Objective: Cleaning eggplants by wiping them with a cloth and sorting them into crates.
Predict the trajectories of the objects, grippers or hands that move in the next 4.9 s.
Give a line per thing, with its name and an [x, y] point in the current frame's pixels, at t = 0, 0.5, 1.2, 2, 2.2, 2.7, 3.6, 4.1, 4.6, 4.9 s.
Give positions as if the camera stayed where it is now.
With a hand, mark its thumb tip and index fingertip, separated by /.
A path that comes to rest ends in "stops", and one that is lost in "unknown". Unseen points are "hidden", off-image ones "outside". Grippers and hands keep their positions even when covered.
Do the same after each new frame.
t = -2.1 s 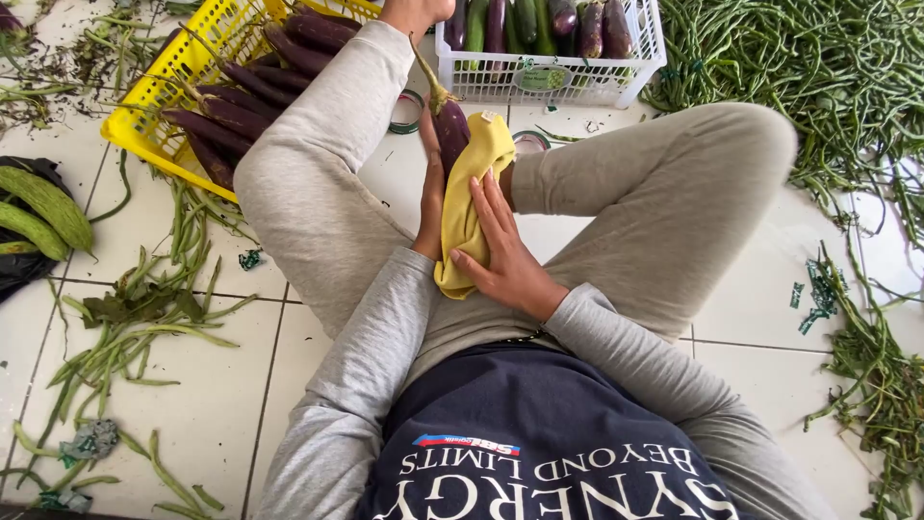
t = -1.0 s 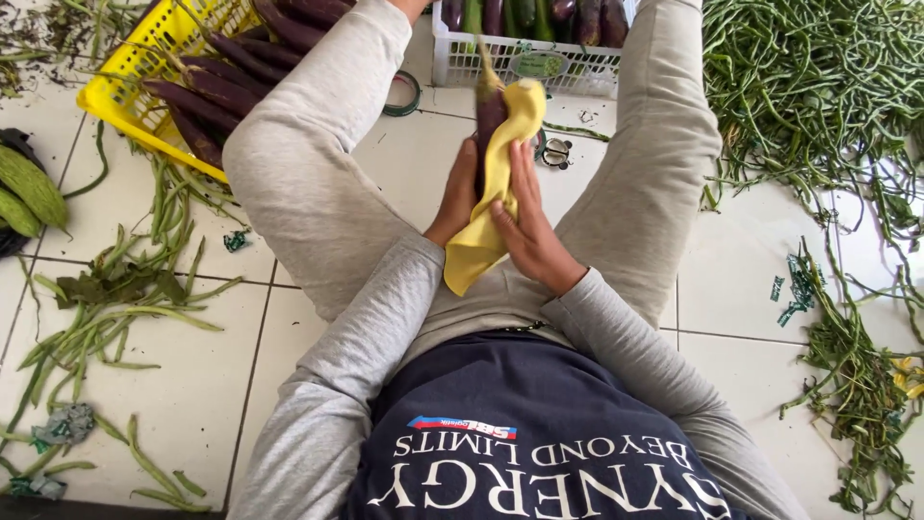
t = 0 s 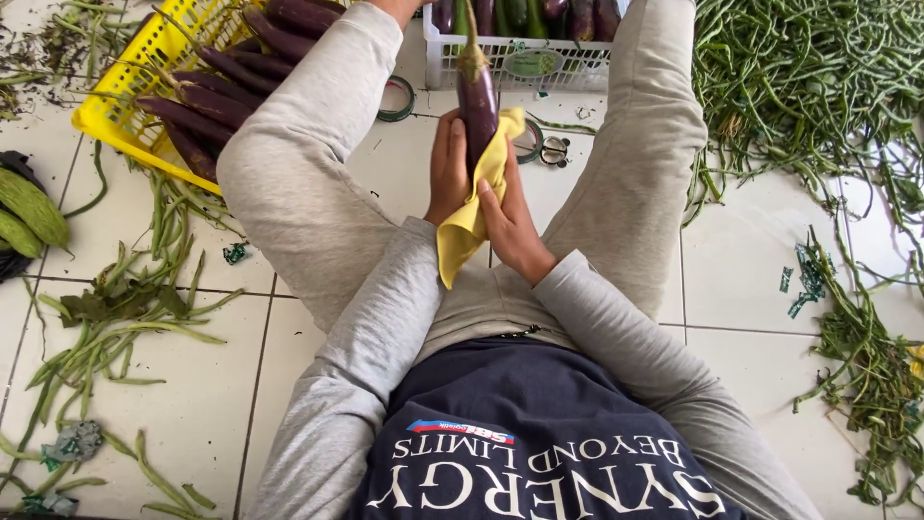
long purple eggplant: [479, 118] [509, 143] [498, 130] [459, 119] [504, 127] [455, 129] [515, 151] [449, 136] [493, 151] [513, 151]
yellow cloth: [479, 195] [504, 196] [498, 180] [474, 184] [505, 177] [496, 195] [546, 166] [491, 202] [543, 199] [547, 208]
left hand: [460, 121]/[475, 108] [493, 148]/[506, 147] [482, 140]/[496, 140] [443, 132]/[470, 132] [489, 146]/[508, 147] [474, 140]/[445, 122] [515, 149]/[521, 140] [442, 137]/[448, 128] [507, 157]/[497, 138] [511, 160]/[509, 144]
right hand: [484, 180]/[508, 130] [517, 166]/[537, 124] [494, 183]/[514, 133] [456, 217]/[461, 160] [497, 182]/[515, 125] [500, 182]/[523, 128] [575, 157]/[577, 124] [495, 191]/[501, 143] [554, 163]/[547, 153] [554, 161]/[551, 151]

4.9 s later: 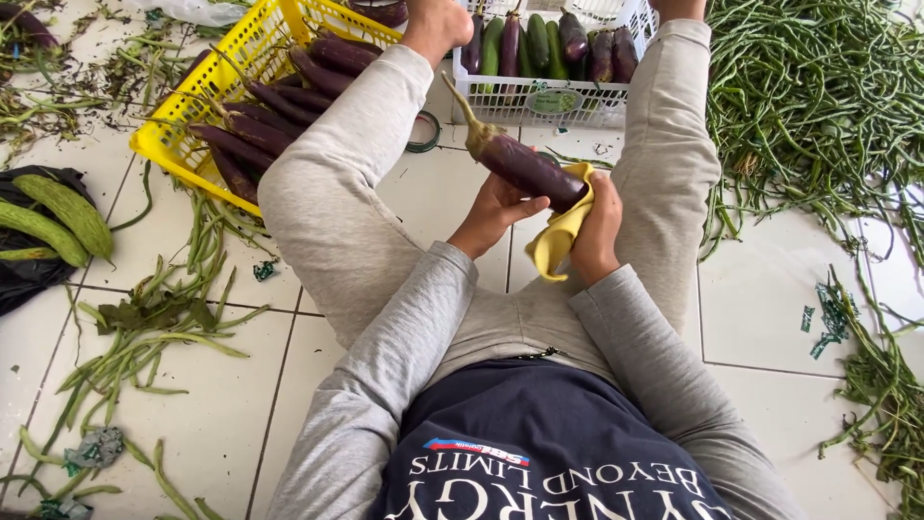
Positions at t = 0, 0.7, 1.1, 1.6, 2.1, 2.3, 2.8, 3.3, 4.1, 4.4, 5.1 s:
long purple eggplant: [530, 170] [533, 187] [482, 154] [513, 171] [527, 179] [479, 163] [531, 189] [487, 158] [499, 155] [488, 161] [479, 156]
yellow cloth: [562, 224] [571, 176] [513, 204] [530, 208] [544, 198] [502, 202] [554, 194] [514, 192] [517, 192] [503, 198] [494, 195]
left hand: [527, 179]/[526, 165] [528, 174]/[532, 170] [471, 149]/[484, 154] [512, 167]/[519, 163] [527, 183]/[534, 174] [488, 166]/[498, 162] [533, 192]/[540, 187] [481, 157]/[502, 141] [485, 161]/[506, 154] [464, 159]/[490, 157] [490, 159]/[507, 180]
right hand: [568, 179]/[566, 170] [538, 193]/[561, 148] [488, 237]/[503, 166] [514, 212]/[546, 161] [524, 202]/[554, 149] [479, 248]/[483, 187] [533, 201]/[559, 152] [490, 237]/[506, 172] [500, 224]/[512, 167] [481, 245]/[483, 184] [474, 248]/[481, 182]

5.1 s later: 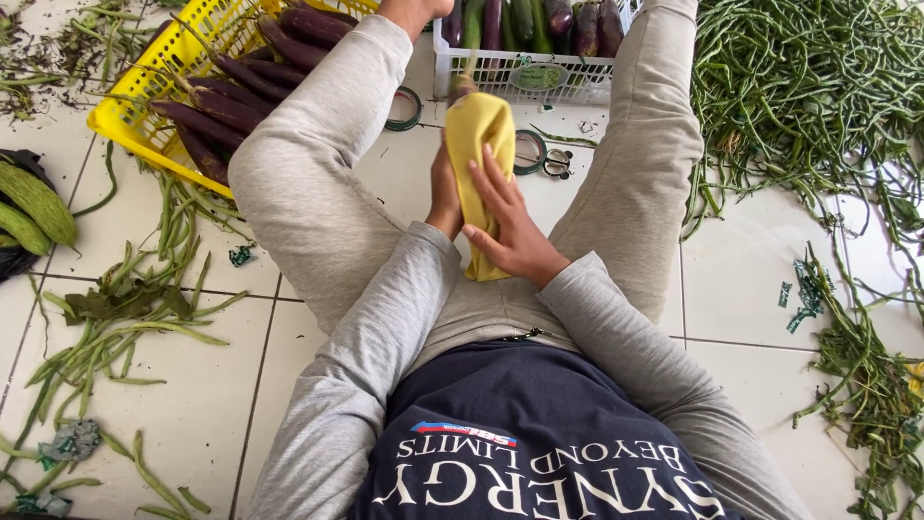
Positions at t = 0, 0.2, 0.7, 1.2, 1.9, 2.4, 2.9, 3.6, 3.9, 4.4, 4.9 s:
long purple eggplant: [465, 133] [479, 143] [452, 131] [492, 164] [477, 148] [528, 156] [559, 150] [534, 182] [479, 161] [507, 175] [506, 180]
yellow cloth: [481, 173] [491, 172] [470, 174] [517, 169] [502, 175] [556, 214] [616, 198] [611, 100] [519, 147] [531, 192] [530, 157]
left hand: [476, 136]/[494, 158] [487, 140]/[508, 157] [477, 140]/[498, 146] [479, 142]/[501, 156] [463, 140]/[487, 143] [553, 192]/[530, 145] [552, 147]/[556, 128] [546, 178]/[550, 138] [467, 154]/[485, 145] [507, 165]/[513, 162] [506, 153]/[518, 141]
right hand: [462, 228]/[467, 160] [484, 202]/[484, 146] [464, 227]/[456, 170] [501, 190]/[516, 137] [484, 199]/[500, 141] [599, 164]/[579, 163] [559, 269]/[607, 195] [562, 173]/[590, 109] [515, 201]/[511, 157] [533, 178]/[543, 161] [538, 184]/[579, 135]

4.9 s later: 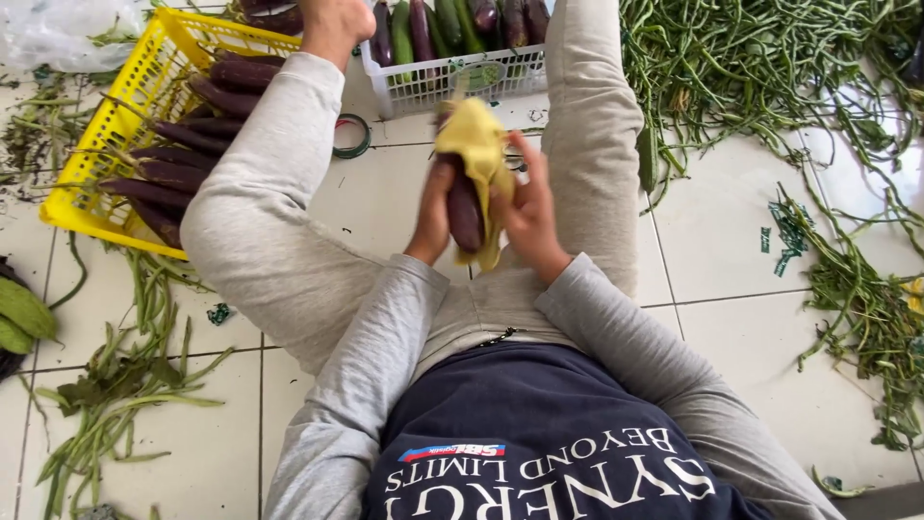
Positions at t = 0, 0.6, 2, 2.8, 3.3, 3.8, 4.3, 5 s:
long purple eggplant: [461, 188] [450, 175] [457, 184] [451, 178] [457, 178] [479, 189] [461, 178] [449, 177]
yellow cloth: [478, 162] [481, 188] [497, 174] [513, 185] [519, 180] [525, 171] [502, 172] [542, 157]
left hand: [453, 162]/[464, 146] [441, 166]/[451, 149] [441, 169]/[462, 176] [443, 165]/[452, 163] [455, 166]/[457, 160] [485, 180]/[481, 166] [460, 171]/[460, 157] [441, 166]/[448, 160]
right hand: [492, 187]/[521, 131] [474, 195]/[488, 158] [480, 208]/[493, 177] [530, 188]/[527, 167] [527, 187]/[534, 159] [524, 187]/[542, 150] [504, 197]/[496, 179] [614, 154]/[561, 131]

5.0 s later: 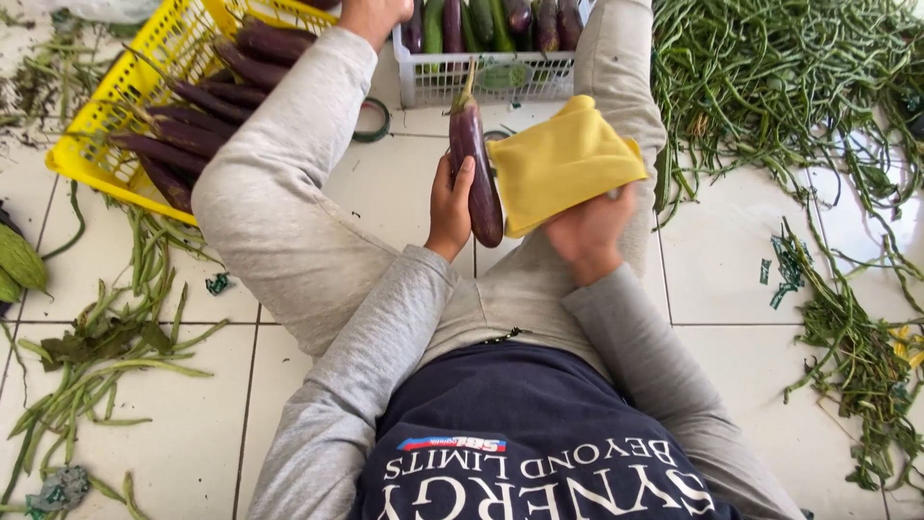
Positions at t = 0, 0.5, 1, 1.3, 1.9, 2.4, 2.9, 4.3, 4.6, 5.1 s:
long purple eggplant: [475, 170] [462, 174] [450, 177] [453, 174] [456, 179] [466, 152] [482, 155] [534, 141] [546, 123] [507, 107]
yellow cloth: [566, 165] [453, 122] [718, 141] [293, 271] [666, 137] [568, 176] [564, 182] [555, 217] [575, 195] [530, 182]
left hand: [469, 159]/[475, 154] [463, 185]/[457, 162] [429, 162]/[455, 170] [438, 163]/[460, 170] [439, 150]/[449, 168] [461, 131]/[467, 138] [479, 133]/[485, 141] [549, 167]/[537, 134] [556, 160]/[540, 116] [499, 139]/[505, 104]
right hand: [638, 170]/[588, 141] [464, 186]/[442, 157] [729, 93]/[718, 90] [387, 250]/[353, 221] [655, 100]/[648, 98] [538, 227]/[553, 195] [547, 240]/[568, 228] [554, 229]/[574, 150] [568, 220]/[562, 183] [518, 193]/[537, 117]

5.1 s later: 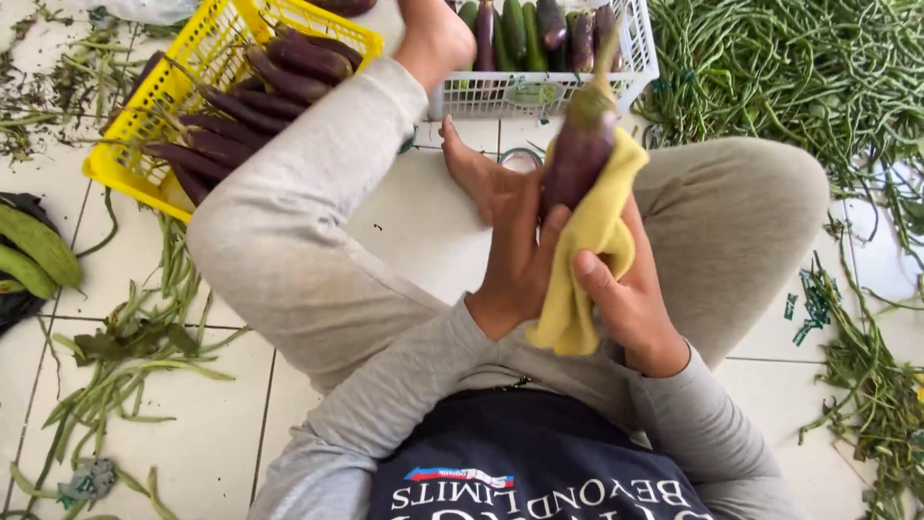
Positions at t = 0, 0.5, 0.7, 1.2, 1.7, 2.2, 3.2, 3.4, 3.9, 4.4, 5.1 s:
long purple eggplant: [577, 166] [528, 176] [577, 184] [585, 182] [573, 154] [480, 64] [459, 11] [491, 6] outside [494, 4] [500, 13]
yellow cloth: [592, 243] [552, 265] [588, 251] [595, 256] [561, 247] [492, 153] [533, 44] [541, 30] [466, 75] [510, 29] [523, 62]
left hand: [567, 203]/[573, 160] [528, 206]/[530, 166] [570, 215]/[566, 167] [572, 227]/[575, 171] [559, 177]/[561, 121] [465, 83]/[465, 55] outside outside outside [478, 4]/outside [505, 23]/[498, 22]
right hand: [579, 256]/[603, 170] [538, 273]/[545, 215] [595, 250]/[571, 243] [576, 279]/[603, 195] [545, 278]/[550, 222] [484, 159]/[477, 126] [575, 31]/[542, 49] [579, 27]/[546, 33] [504, 43]/[490, 60] [486, 35]/[488, 20] [538, 45]/[502, 78]

